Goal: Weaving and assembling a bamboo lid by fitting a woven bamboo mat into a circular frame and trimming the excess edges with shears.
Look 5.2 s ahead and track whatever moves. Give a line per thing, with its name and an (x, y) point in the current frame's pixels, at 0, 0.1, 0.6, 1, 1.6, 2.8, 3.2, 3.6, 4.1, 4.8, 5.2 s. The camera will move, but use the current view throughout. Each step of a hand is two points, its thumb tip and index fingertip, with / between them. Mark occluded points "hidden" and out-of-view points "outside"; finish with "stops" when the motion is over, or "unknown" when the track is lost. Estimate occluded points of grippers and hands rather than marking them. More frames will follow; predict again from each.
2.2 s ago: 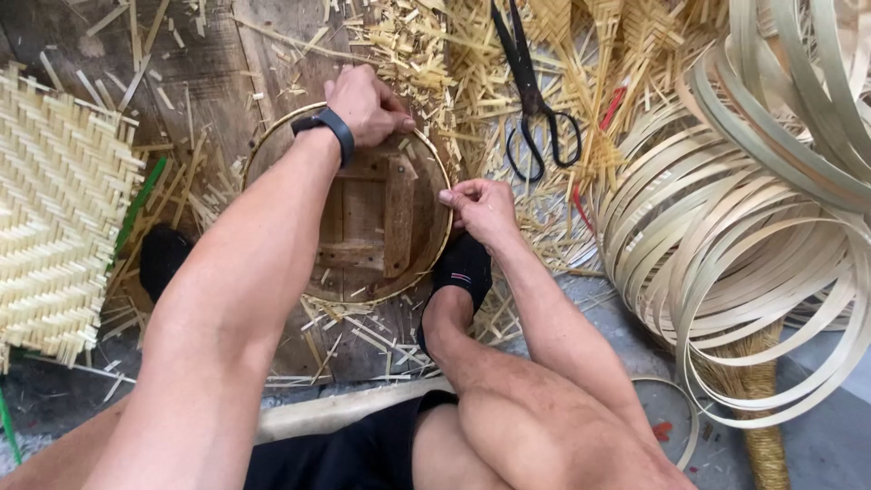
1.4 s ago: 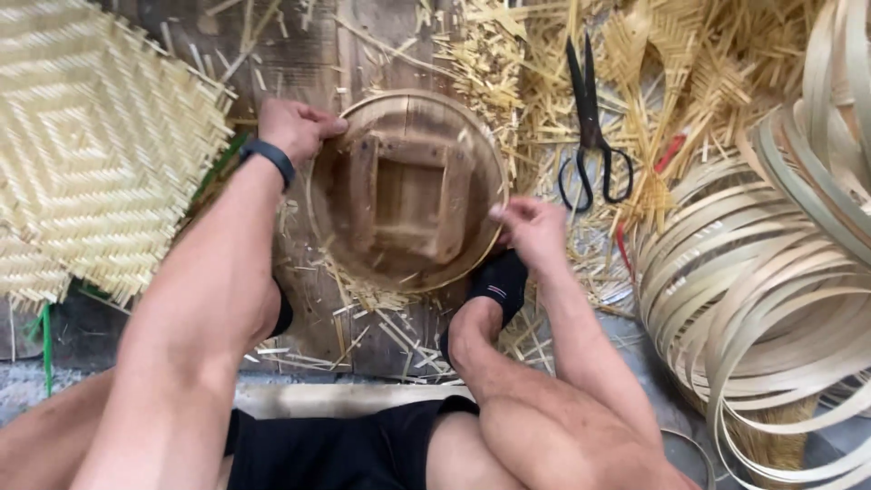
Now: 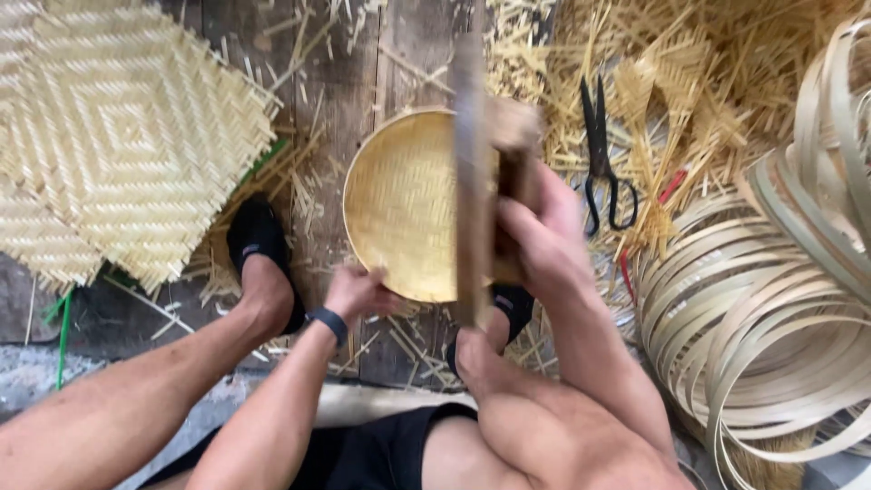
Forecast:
round wooden mold: (487, 184) (524, 190) (490, 201) (436, 190) (457, 259) (457, 259) (457, 259) hidden hidden hidden hidden
woven bamboo mat: (143, 136) (143, 136) (143, 136) (143, 136) (438, 138) (427, 175) (470, 176) (415, 179) (418, 176) (406, 176) (433, 203)
left hand: (384, 269)/(388, 278) (391, 261)/(398, 263) (375, 170)/(390, 191) (240, 200)/(220, 147) (273, 105)/(272, 104) (348, 187)/(327, 178) (403, 235)/(400, 230) (345, 195)/(334, 176) (345, 190)/(334, 169) (343, 197)/(332, 175) (356, 131)/(340, 106)
right hand: (498, 205)/(492, 174) (558, 241)/(550, 200) (584, 202)/(551, 180) (509, 222)/(503, 221) (563, 203)/(567, 141) (432, 244)/(434, 195) (434, 241)/(435, 195) (445, 231)/(456, 187) (528, 189)/(531, 186) outside outside/(867, 266)

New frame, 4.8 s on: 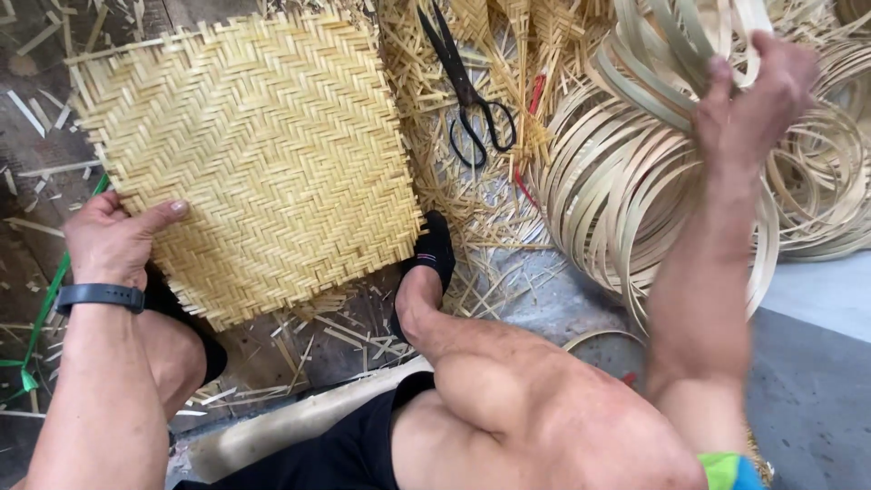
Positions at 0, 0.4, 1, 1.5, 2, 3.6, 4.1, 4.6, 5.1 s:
woven bamboo mat: (252, 163) (266, 188) (266, 188) (266, 188) (266, 188) (302, 146) (305, 163) (307, 170) (285, 160)
bamboo hoop: (694, 61) (694, 95) (262, 190) (245, 144) (290, 170) (312, 148) (311, 165) (307, 170) (285, 169)
left hand: (180, 207)/(157, 185) (116, 124)/(98, 97) (51, 134)/(106, 152) (66, 152)/(100, 129) (181, 182)/(166, 174) unknown
right hand: (756, 68)/(770, 50) (679, 120)/(677, 137) (424, 68)/(394, 23) (416, 99)/(406, 69) (408, 134)/(406, 125) (300, 265)/(280, 227) (354, 55)/(373, 99) (357, 64)/(376, 107) (322, 133)/(336, 110)

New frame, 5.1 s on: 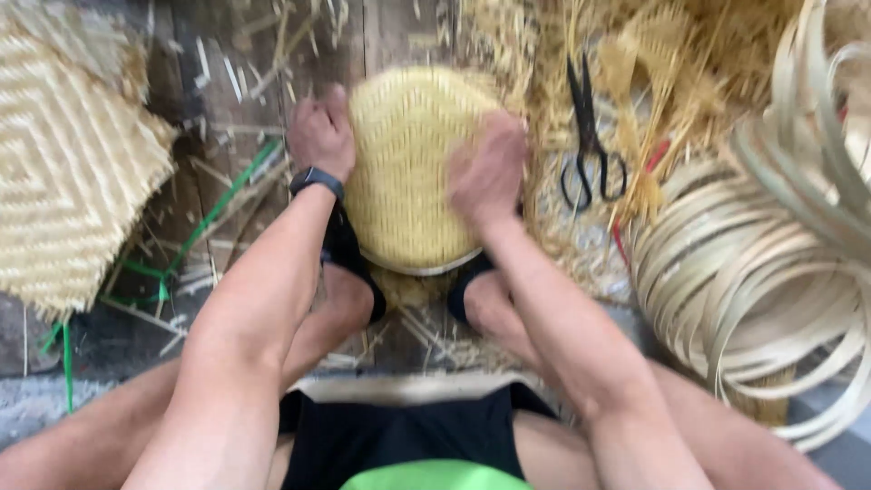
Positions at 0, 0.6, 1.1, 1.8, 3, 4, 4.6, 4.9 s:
round wooden mold: hidden hidden hidden (440, 178) (427, 190) (412, 175) (418, 186) (424, 179)
woven bamboo mat: (422, 166) (422, 152) (422, 159) (485, 97) (342, 100) (339, 107) (364, 101) (379, 83)
bamboo hoop: (422, 174) (421, 155) (421, 165) (443, 179) (437, 174) (421, 173) (432, 179) (439, 172)
black shears: (588, 143) (588, 143) (588, 143) (588, 143) (569, 129) (519, 188) (525, 160) (498, 133)
left hand: (344, 88)/(339, 118) (330, 70)/(333, 108) (278, 125)/(300, 126) (393, 113)/(364, 68) (468, 133)/(452, 104) (470, 179)/(418, 121) (478, 196)/(439, 126) (478, 206)/(455, 132)
right hand: (463, 148)/(480, 129) (396, 228)/(400, 198) (567, 122)/(539, 137) (645, 55)/(631, 85) (564, 187)/(580, 174) (525, 220)/(553, 215) (552, 177)/(570, 183) (545, 171)/(557, 169)

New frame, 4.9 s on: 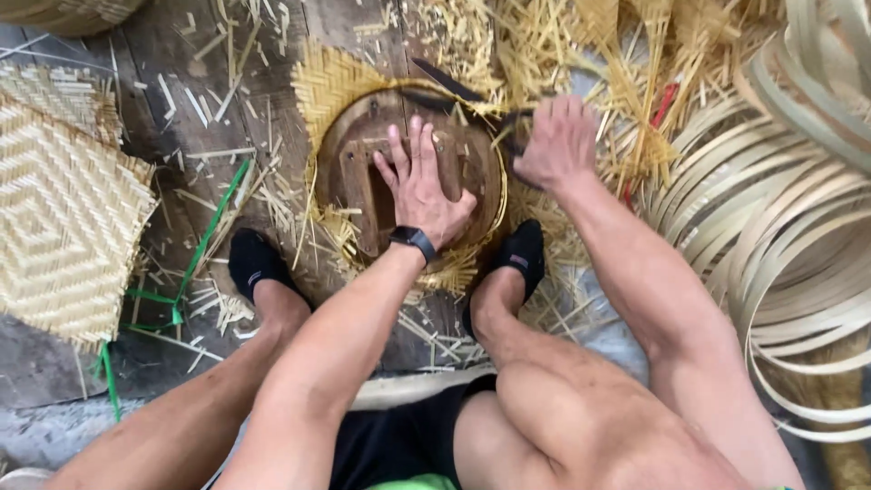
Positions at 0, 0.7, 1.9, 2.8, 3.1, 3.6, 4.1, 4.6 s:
woven bamboo mat: (333, 88) (441, 82) (368, 102) (311, 137) (311, 144) (346, 88) (397, 82) (402, 174)
black shears: (483, 112) (534, 133) (531, 121) (520, 111) (487, 111) (480, 103) (476, 107) (482, 102)
left hand: (464, 199)/(425, 126) (475, 215)/(424, 151) (458, 210)/(429, 165) (425, 247)/(440, 191) (419, 253)/(440, 198) (464, 203)/(422, 139) (451, 238)/(446, 159) (418, 253)/(454, 184)
right hand: (541, 147)/(553, 143) (573, 143)/(597, 150) (568, 143)/(586, 141) (545, 128)/(562, 129) (529, 108)/(543, 119) (526, 148)/(560, 138) (532, 129)/(542, 114) (529, 129)/(542, 113)

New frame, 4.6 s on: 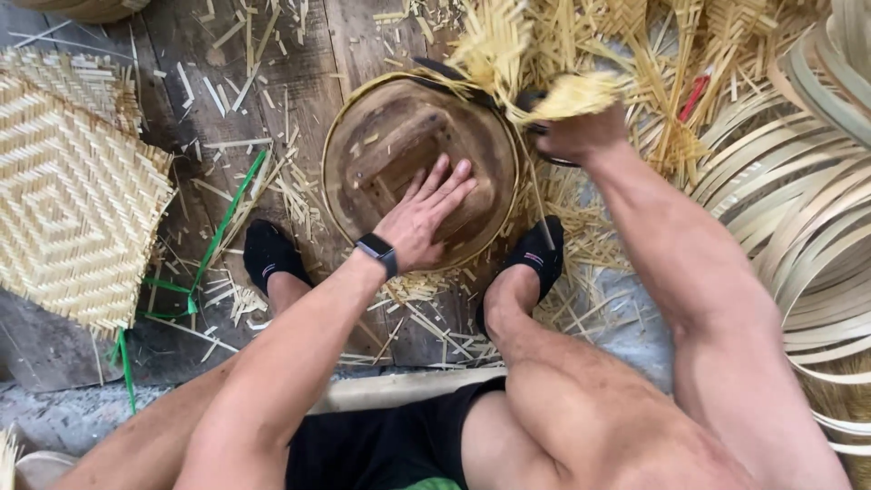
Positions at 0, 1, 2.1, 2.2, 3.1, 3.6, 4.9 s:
round wooden mold: (419, 170) (424, 175) (432, 192) (437, 196) (422, 188) (425, 187) (396, 158)
woven bamboo mat: (419, 170) (424, 175) (430, 189) (434, 192) (422, 184) (426, 180) (407, 150)
bamboo hoop: (419, 170) (424, 175) (430, 189) (434, 192) (422, 184) (426, 180) (407, 150)
black shears: (504, 98) (500, 102) (606, 111) (604, 100) (586, 99) stops
left hand: (432, 250)/(472, 182) (470, 236)/(448, 173) (465, 111)/(452, 115) (481, 97)/(472, 94) (361, 122)/(353, 114) (344, 199)/(331, 194) (389, 246)/(376, 227)
right hand: (551, 126)/(565, 110) (541, 138)/(570, 108) (601, 157)/(637, 129) (572, 172)/(588, 157) (509, 205)/(517, 199) (510, 206)/(516, 201) (387, 202)/(397, 146)

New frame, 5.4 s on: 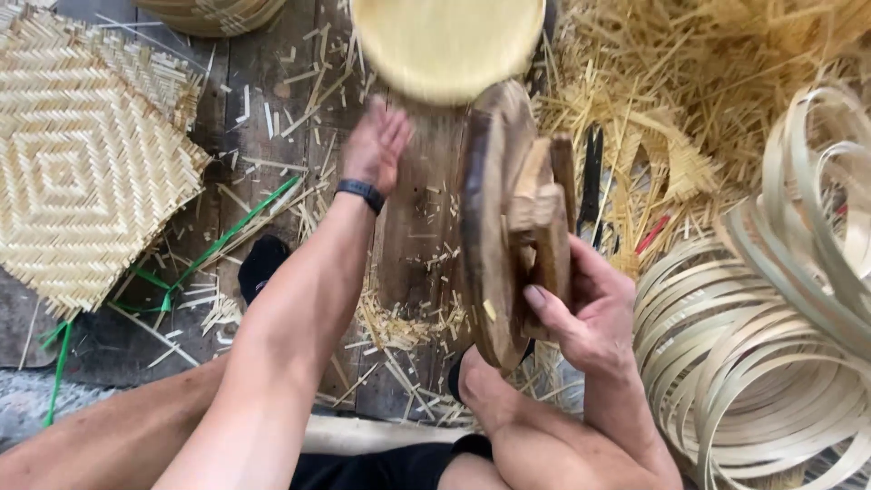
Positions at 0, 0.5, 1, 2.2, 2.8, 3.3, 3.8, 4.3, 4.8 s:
round wooden mold: (514, 225) (437, 197) (416, 192) stops
woven bamboo mat: (71, 170) (71, 170) (38, 155) (59, 161) (70, 173) (94, 173) outside (162, 173) (165, 162)
left hand: (393, 130)/(408, 135) (350, 177)/(358, 185) (125, 208)/(118, 196) (121, 194)/(119, 196) (141, 204)/(131, 209) (192, 221)/(148, 172) (102, 235)/(45, 220) (268, 235)/(176, 172) (265, 213)/(254, 190)
right hand: (530, 293)/(541, 236) (527, 219)/(503, 210) (486, 242)/(475, 255) (489, 238)/(478, 257) (447, 245)/(458, 209) (417, 273)/(411, 234) (421, 273)/(413, 235) (422, 273)/(415, 234) (427, 274)/(420, 236)

